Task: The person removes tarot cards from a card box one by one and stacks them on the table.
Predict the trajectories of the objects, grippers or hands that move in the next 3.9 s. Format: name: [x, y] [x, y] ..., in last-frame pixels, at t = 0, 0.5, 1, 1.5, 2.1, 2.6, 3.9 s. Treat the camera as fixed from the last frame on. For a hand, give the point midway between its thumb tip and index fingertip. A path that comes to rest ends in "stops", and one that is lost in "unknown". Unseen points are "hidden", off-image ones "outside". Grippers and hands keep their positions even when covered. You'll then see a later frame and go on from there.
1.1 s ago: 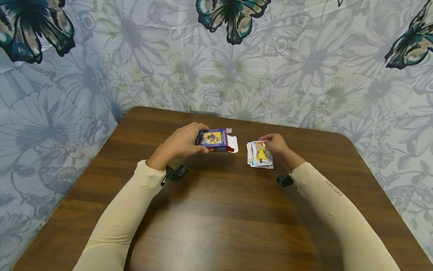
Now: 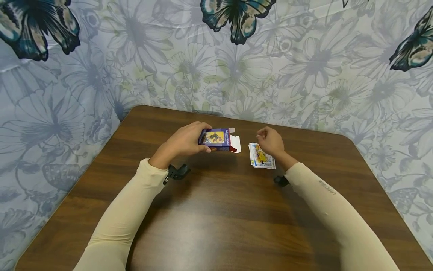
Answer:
tarot card with gold coin emblem: hidden hidden [234, 139] [236, 141] [239, 141] [248, 143] hidden
right hand: [256, 136] [232, 143] [235, 145] [239, 144] [249, 141] [261, 137] unknown

